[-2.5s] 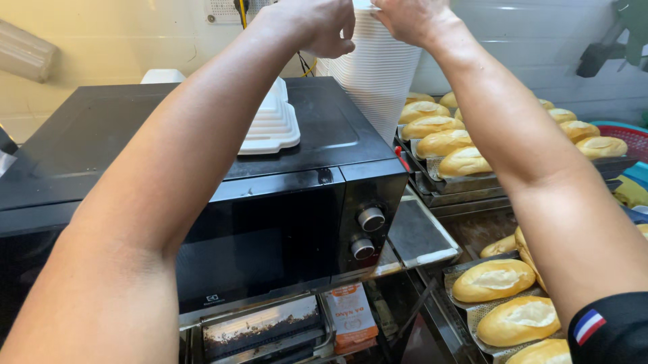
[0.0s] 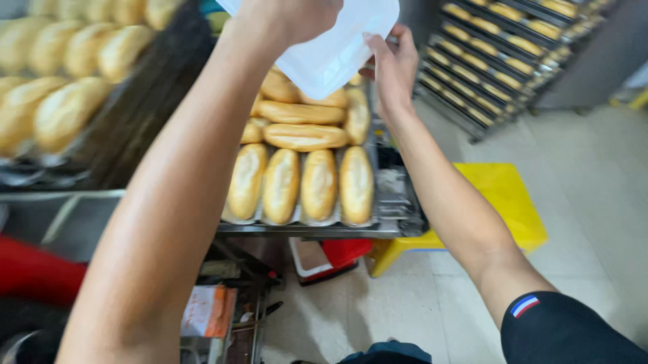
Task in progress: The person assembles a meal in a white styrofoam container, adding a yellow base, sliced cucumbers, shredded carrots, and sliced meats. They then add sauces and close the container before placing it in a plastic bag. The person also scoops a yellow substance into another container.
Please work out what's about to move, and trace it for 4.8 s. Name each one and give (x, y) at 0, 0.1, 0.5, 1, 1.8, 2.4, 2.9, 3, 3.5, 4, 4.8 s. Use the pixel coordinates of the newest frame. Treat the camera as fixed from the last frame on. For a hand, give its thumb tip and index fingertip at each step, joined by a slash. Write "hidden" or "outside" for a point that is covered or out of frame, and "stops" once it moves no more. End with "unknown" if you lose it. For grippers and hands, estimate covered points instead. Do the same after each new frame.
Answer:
stack of white styrofoam containers: (324, 40) (410, 52) (583, 106) outside outside outside outside outside outside outside outside
blue plastic bowl of yellow food: hidden hidden hidden hidden hidden hidden (151, 38) (151, 38) (151, 38) (151, 38) (144, 13)
turquoise basin with red colander: hidden hidden hidden hidden hidden hidden (147, 4) (147, 4) (147, 4) outside outside
right hand: (371, 37)/(379, 32) (449, 78)/(455, 74) (594, 154)/(607, 143) outside outside outside outside outside outside outside outside

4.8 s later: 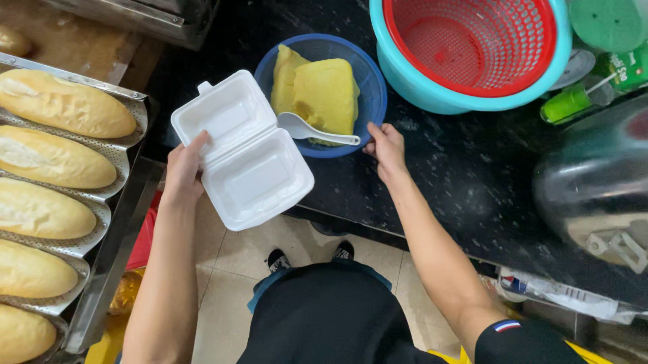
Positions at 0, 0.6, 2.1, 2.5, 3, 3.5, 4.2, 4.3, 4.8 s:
stack of white styrofoam containers: (242, 150) (237, 101) (240, 95) stops
white styrofoam clamshell container: hidden hidden (296, 98) (278, 134) (292, 136) (298, 136) (288, 140) (288, 138) (296, 136)
white plastic rice spoon: (312, 131) (312, 131) (390, 138) (382, 149) (399, 154) (382, 152) (400, 158) (398, 168) (390, 161)
blue plastic bowl of yellow food: (320, 96) (364, 125) (371, 128) stops
left hand: (205, 134)/(212, 135) (212, 78)/(198, 73) (280, 72)/(302, 75) (288, 120)/(300, 116) (307, 127)/(317, 131) (311, 128)/(323, 132) (299, 126)/(311, 133) (299, 125)/(310, 131) (303, 121)/(316, 127)
right hand: (373, 124)/(373, 131) (418, 139)/(427, 134) (405, 145)/(400, 135) (398, 148)/(393, 143) (415, 151)/(412, 150) (387, 168)/(392, 173) (415, 166)/(404, 152) (416, 172)/(405, 156) (401, 172)/(404, 169)

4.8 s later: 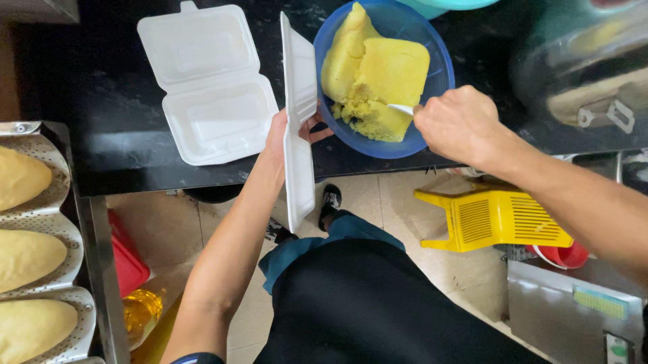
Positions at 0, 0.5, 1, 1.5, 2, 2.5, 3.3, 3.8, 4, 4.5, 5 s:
white styrofoam clamshell container: (299, 119) (297, 125) (313, 133) (326, 128) (339, 125) (326, 139) (389, 154) (397, 164) (394, 172) (397, 164) (344, 160)
white plastic rice spoon: (402, 109) (389, 111) (397, 119) (413, 122) (389, 133) (391, 134) (438, 101) (433, 110) (410, 119) (420, 122) (467, 94)
large chunk of yellow food: hidden hidden hidden (386, 131) (377, 128) (365, 120) (415, 103) (380, 124) (378, 136) (375, 128) (314, 131)
left hand: (301, 100)/(317, 102) (300, 102)/(317, 103) (305, 105)/(322, 101) (308, 100)/(320, 98) (307, 101)/(322, 98) (301, 109)/(314, 103) (324, 105)/(355, 94) (348, 112)/(355, 97) (350, 115)/(358, 103) (386, 144)/(369, 113) (322, 140)/(311, 118)
right hand: (431, 128)/(433, 123) (426, 129)/(430, 126) (439, 134)/(422, 123) (444, 142)/(448, 143) (399, 140)/(397, 139) (390, 138)/(383, 135) (442, 148)/(443, 115) (454, 150)/(452, 116) (444, 151)/(432, 118) (440, 161)/(434, 127) (485, 138)/(485, 112)

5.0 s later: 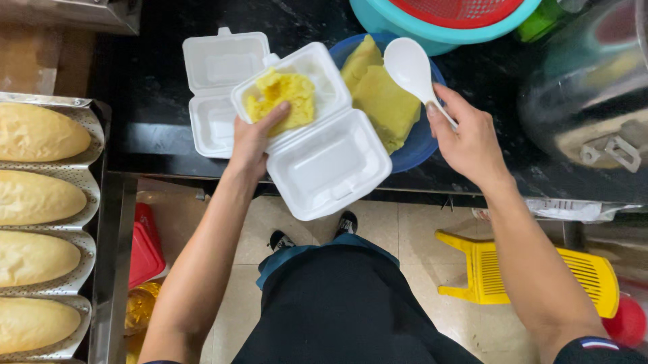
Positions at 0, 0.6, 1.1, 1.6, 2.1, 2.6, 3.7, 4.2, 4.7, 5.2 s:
white styrofoam clamshell container: (309, 131) (287, 159) (300, 143) (297, 142) (296, 145) (295, 145) (295, 145) (270, 128) (286, 116) (322, 109)
white plastic rice spoon: (413, 73) (415, 108) (391, 98) (382, 108) (391, 100) (369, 102) (372, 122) (341, 108) (355, 76) (359, 43)
large chunk of yellow food: (280, 100) (276, 122) (287, 104) (289, 104) (285, 107) (286, 106) (283, 107) (252, 95) (256, 92) (296, 88)
small chunk of yellow food: hidden hidden hidden hidden hidden (364, 114) (351, 121) (323, 104) (335, 57) (325, 52)
left hand: (287, 108)/(282, 92) (244, 91)/(275, 106) (251, 70)/(294, 88) (248, 63)/(295, 86) (242, 69)/(291, 91) (240, 68)/(290, 90) (236, 74)/(286, 93) (197, 72)/(252, 81) (206, 77)/(249, 76) (249, 82)/(284, 75)
right hand: (428, 112)/(431, 91) (449, 119)/(435, 107) (429, 107)/(429, 107) (411, 119)/(417, 122) (424, 121)/(407, 104) (401, 115)/(394, 102) (396, 131)/(387, 127) (356, 117)/(352, 124) (366, 96)/(356, 101) (362, 90)/(366, 54)

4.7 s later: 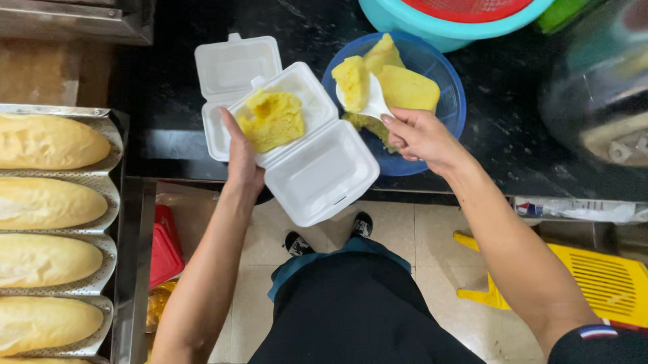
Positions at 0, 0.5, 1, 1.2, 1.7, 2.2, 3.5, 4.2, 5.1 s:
white styrofoam clamshell container: (302, 142) (339, 136) (337, 140) (335, 146) (329, 123) (246, 180) (60, 241) outside outside
white plastic rice spoon: (373, 99) (377, 75) (362, 87) (344, 104) (388, 64) (263, 116) (34, 189) outside (56, 136)
large chunk of yellow food: (270, 119) (312, 117) (312, 118) (309, 122) (271, 115) hidden hidden hidden hidden
small chunk of yellow food: (351, 83) (341, 81) (341, 90) (339, 93) (288, 73) hidden hidden hidden hidden
left hand: (220, 110)/(263, 101) (264, 116)/(298, 101) (273, 110)/(297, 102) (276, 114)/(297, 106) (210, 135)/(255, 99) (169, 245)/(198, 191) (24, 307)/(44, 263) outside outside
right hand: (384, 120)/(374, 123) (382, 123)/(385, 85) (374, 131)/(371, 95) (369, 140)/(363, 103) (403, 112)/(391, 118) (245, 165)/(241, 136) (86, 245)/(98, 227) (63, 343)/(59, 318) (96, 186)/(132, 181)

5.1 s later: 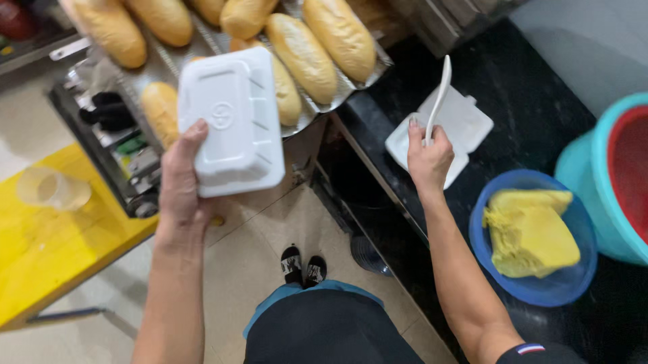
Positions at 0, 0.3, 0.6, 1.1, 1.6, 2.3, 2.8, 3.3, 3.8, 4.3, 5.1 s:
stack of white styrofoam containers: (451, 129) (442, 128) (516, 127) (498, 116) (482, 106) (473, 82) (511, 113) (513, 129) (512, 111) stops
white styrofoam clamshell container: (231, 121) (373, 142) (389, 144) (397, 122) (386, 117) (357, 126) stops
white styrofoam clamshell container: hidden hidden hidden hidden hidden (441, 140) (426, 143) (394, 161) (419, 181) (443, 200) (453, 213)
white plastic rice spoon: (441, 93) (459, 138) (562, 135) hidden hidden (496, 146) (480, 146) (531, 150) (547, 200) (526, 208) (518, 212)
left hand: (202, 131)/(218, 121) (372, 127)/(372, 132) (397, 132)/(390, 134) (391, 126)/(367, 101) (369, 143)/(363, 131) (425, 115)/(422, 120) (402, 121)/(397, 125) (378, 137)/(376, 137) (430, 155)/(434, 162) (447, 180)/(453, 192) (453, 174)/(454, 184)
right hand: (412, 126)/(419, 141) (440, 162)/(458, 163) (518, 171)/(539, 173) unknown

